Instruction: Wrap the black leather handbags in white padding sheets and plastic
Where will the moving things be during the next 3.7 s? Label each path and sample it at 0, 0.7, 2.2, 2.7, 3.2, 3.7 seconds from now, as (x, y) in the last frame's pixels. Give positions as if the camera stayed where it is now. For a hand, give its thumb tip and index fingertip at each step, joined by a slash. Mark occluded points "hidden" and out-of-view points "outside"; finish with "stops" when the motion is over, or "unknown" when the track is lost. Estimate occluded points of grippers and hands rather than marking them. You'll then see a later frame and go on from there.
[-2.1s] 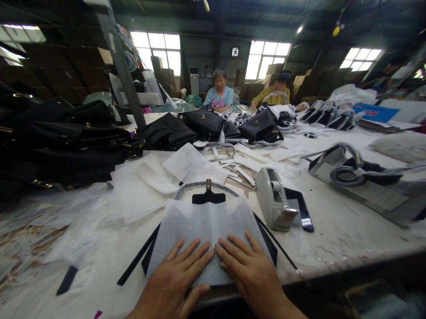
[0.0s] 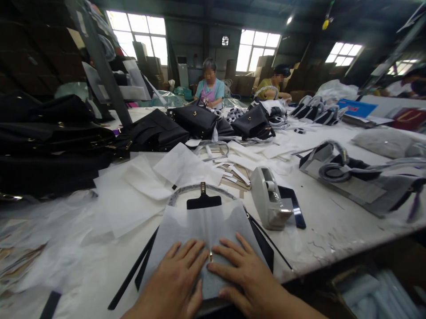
thin white padding sheet: (206, 246) (207, 246) (204, 245) (205, 240) (203, 238) (204, 234)
left hand: (194, 281)/(211, 256) (205, 280)/(212, 251) (207, 282)/(211, 251) unknown
right hand: (221, 294)/(208, 269) (217, 233)/(208, 228) (211, 269)/(204, 240) (232, 250)/(222, 235) (222, 256)/(214, 223) (222, 238)/(212, 223)

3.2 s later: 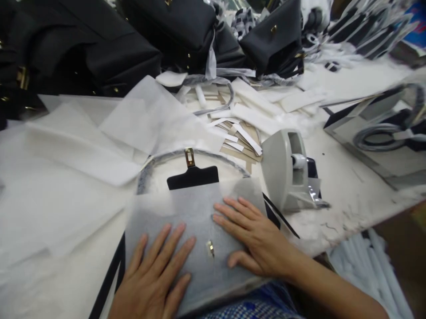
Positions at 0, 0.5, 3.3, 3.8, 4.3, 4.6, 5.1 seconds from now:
black leather handbag: (198, 232) (198, 232) (197, 223) (203, 233) stops
thin white padding sheet: (198, 241) (200, 238) (196, 224) (202, 238) (203, 254) (210, 253) (212, 248)
left hand: (180, 273)/(193, 244) (191, 278)/(195, 242) (180, 220)/(191, 211) (196, 271)/(195, 229) (204, 277)/(207, 234) (205, 280)/(206, 234) (205, 280)/(207, 235)
right hand: (227, 270)/(215, 221) (226, 244)/(211, 221) (210, 208)/(205, 209) (216, 258)/(208, 214) (218, 260)/(208, 217) (214, 213)/(205, 196) (188, 188)/(186, 185)

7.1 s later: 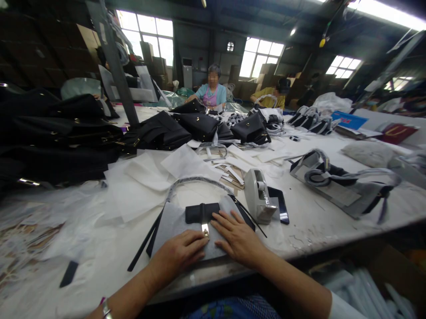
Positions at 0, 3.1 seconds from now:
thin white padding sheet: (200, 237) (187, 224)

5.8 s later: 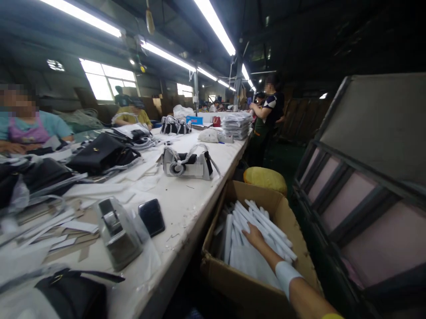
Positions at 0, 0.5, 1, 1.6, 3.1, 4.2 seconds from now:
long white foam strip: (243, 223) (242, 223) (190, 231) outside hidden hidden
right hand: (241, 227)/(243, 222) (250, 220)/(245, 229) (213, 287)/(202, 264) outside outside outside

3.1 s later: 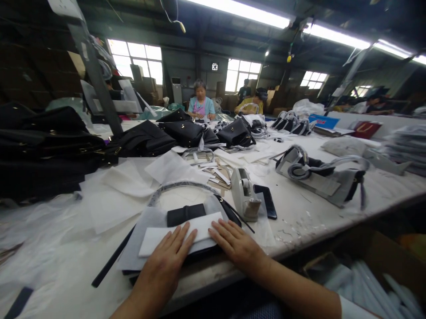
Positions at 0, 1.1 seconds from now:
right hand: (224, 244)/(211, 232) (215, 236)/(205, 226)

